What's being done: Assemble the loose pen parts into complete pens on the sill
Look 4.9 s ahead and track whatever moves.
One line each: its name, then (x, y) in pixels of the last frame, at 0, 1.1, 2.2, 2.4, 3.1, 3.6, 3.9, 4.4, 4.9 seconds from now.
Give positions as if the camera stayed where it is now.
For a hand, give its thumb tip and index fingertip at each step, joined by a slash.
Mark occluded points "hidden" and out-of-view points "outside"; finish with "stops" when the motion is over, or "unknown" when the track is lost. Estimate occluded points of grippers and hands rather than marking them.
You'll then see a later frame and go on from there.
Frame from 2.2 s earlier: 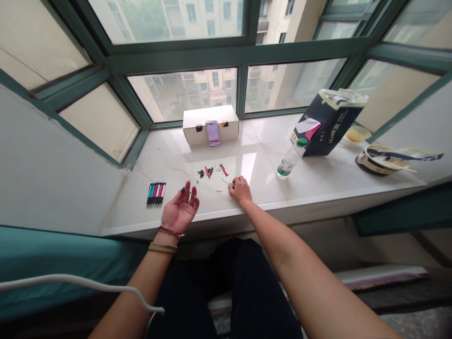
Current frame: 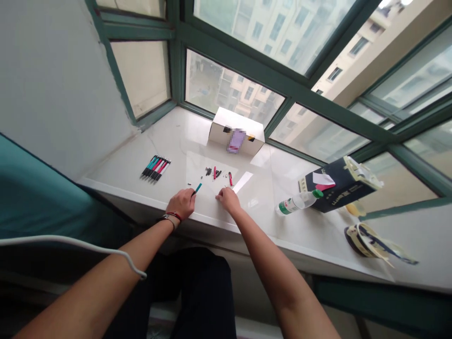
thin pen refill: (217, 197) (201, 187) hidden hidden hidden hidden hidden hidden hidden
black pen grip section: hidden (228, 201) (227, 188) (224, 189) (210, 187) (207, 187) (209, 188) stops
right hand: (217, 196)/(219, 197) (203, 188)/(205, 188) (228, 193)/(226, 192) (226, 192)/(223, 192) (210, 188)/(207, 188) (206, 187)/(206, 187) (206, 187)/(208, 188) (210, 189)/(211, 185) (211, 184)/(214, 191)

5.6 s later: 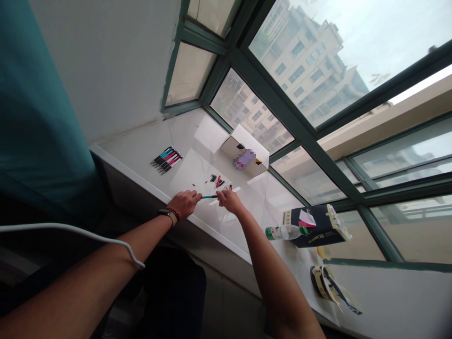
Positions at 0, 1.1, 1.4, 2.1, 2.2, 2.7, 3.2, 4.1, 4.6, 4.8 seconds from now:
teal pen barrel: (208, 197) (214, 195) (212, 195) (201, 194) (199, 195) (188, 192) (190, 182) (191, 181) (188, 179) (202, 201)
small dark pen tip: (194, 185) (194, 185) (194, 185) (194, 185) (194, 185) (194, 185) (194, 185) (193, 185) (205, 192) (210, 202)
left hand: (199, 199)/(200, 199) (200, 200)/(200, 192) (202, 201)/(200, 197) (203, 199)/(203, 199) (199, 199)/(200, 197) (185, 198)/(185, 198) (194, 188)/(189, 192) (193, 186)/(189, 190) (194, 184)/(190, 187) (202, 204)/(199, 203)
right hand: (217, 193)/(218, 200) (222, 198)/(222, 200) (216, 206)/(218, 205) (209, 220)/(210, 217) (211, 223)/(212, 221) (216, 228)/(215, 227) (230, 193)/(229, 190) (192, 177)/(195, 175) (204, 195)/(202, 192) (212, 201)/(210, 198)

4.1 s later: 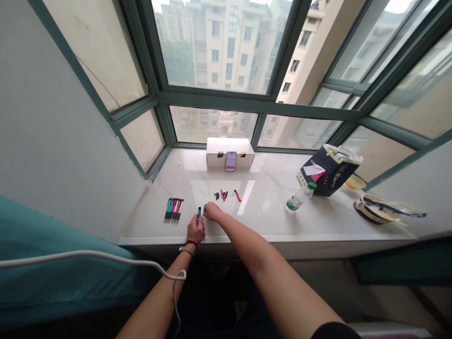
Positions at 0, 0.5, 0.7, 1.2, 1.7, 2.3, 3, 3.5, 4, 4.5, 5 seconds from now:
teal pen barrel: (198, 215) (195, 215) (217, 223) (220, 227) (221, 226) (219, 226) (220, 227) (221, 228) (222, 228) (223, 231) (224, 233)
small dark pen tip: (204, 214) (216, 213) (224, 218) (228, 223) (228, 222) (228, 223) (228, 224) (227, 226) hidden hidden hidden
left hand: (202, 217)/(202, 222) (201, 215)/(202, 219) (218, 225)/(217, 225) (221, 230)/(221, 230) (221, 230)/(220, 230) (221, 230)/(220, 231) (221, 230)/(221, 231) (221, 230)/(221, 230) (221, 231)/(221, 232) (221, 233)/(222, 233) (222, 235)/(222, 236)
right hand: (199, 210)/(200, 206) (216, 216)/(214, 214) (224, 216)/(222, 215) (230, 219)/(228, 218) (230, 220)/(228, 218) (231, 219)/(231, 221) (231, 222)/(235, 223) (230, 222)/(230, 224) (229, 223)/(230, 224) (228, 227)/(229, 228) (228, 231)/(233, 231)

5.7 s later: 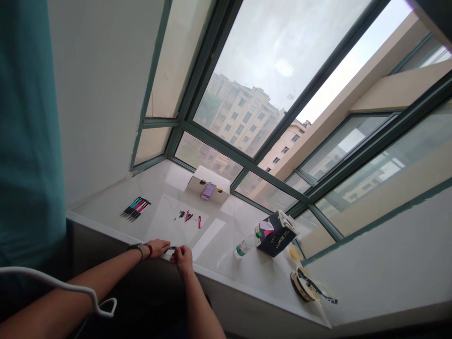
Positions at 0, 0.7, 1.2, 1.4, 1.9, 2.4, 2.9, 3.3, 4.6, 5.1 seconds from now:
teal pen barrel: (172, 248) (173, 247) (173, 247) (173, 248) (172, 248) (172, 249) (172, 248) (172, 248) (165, 237) (132, 205)
left hand: (171, 247)/(166, 253) (171, 246)/(167, 252) (172, 246)/(168, 252) (172, 247)/(168, 252) (171, 247)/(166, 254) (170, 247)/(165, 255) (171, 247)/(165, 255) (171, 247)/(165, 255) (165, 240)/(161, 246) (134, 208)/(132, 204)
right hand: (176, 247)/(177, 251) (178, 246)/(177, 251) (178, 247)/(178, 247) (178, 247)/(178, 249) (177, 244)/(176, 252) (177, 243)/(176, 252) (177, 245)/(177, 252) (178, 245)/(177, 251) (181, 241)/(176, 250) (192, 250)/(196, 243)

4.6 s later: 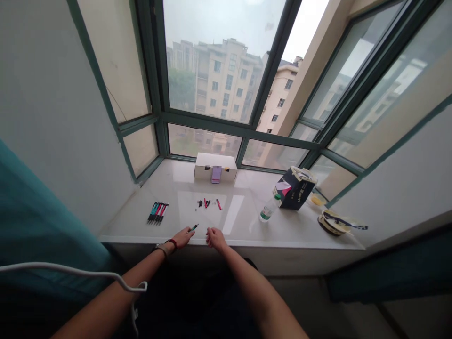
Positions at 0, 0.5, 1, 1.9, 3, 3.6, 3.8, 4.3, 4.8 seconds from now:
teal pen barrel: (193, 229) (152, 213) (148, 208) (148, 214) stops
left hand: (193, 231)/(193, 237) (155, 215)/(151, 212) (154, 208)/(146, 212) (177, 228)/(177, 222) (177, 230)/(180, 226) (178, 230)/(180, 225) (177, 231)/(179, 226) (187, 224)/(187, 216) (186, 223)/(188, 214)
right hand: (208, 227)/(207, 236) (221, 231)/(223, 224) (222, 232)/(222, 223) (222, 233)/(222, 223) (223, 234)/(222, 224) (224, 230)/(221, 230) (222, 231)/(222, 232) (222, 228)/(222, 230) (206, 206)/(208, 206)

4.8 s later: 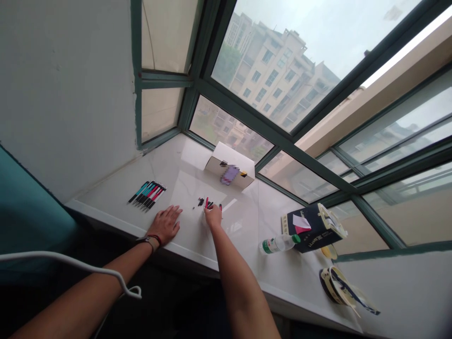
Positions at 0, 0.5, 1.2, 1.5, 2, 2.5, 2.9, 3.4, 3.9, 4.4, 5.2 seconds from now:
black pen barrel: (201, 202) (201, 202) (201, 202) (201, 202) (201, 202) (201, 202) (201, 202) (198, 204) (195, 206) (191, 209) (181, 262)
black pen grip section: hidden hidden hidden hidden (216, 224) (213, 230) hidden hidden hidden hidden (206, 294)
left hand: (178, 222)/(183, 211) (178, 222)/(184, 213) (178, 222)/(183, 213) (178, 222)/(183, 213) (178, 223)/(182, 214) (185, 217)/(185, 204) (204, 201)/(206, 204) (207, 203)/(205, 206) (206, 203)/(205, 205) (196, 214)/(194, 206) (190, 278)/(186, 261)
right hand: (206, 209)/(208, 209) (204, 208)/(206, 208) (198, 208)/(202, 201) (198, 208)/(202, 201) (214, 225)/(220, 222) (214, 230)/(211, 230) (209, 232)/(208, 231) (210, 231)/(208, 229) (210, 231)/(208, 229) (210, 231)/(209, 228) (202, 296)/(201, 289)

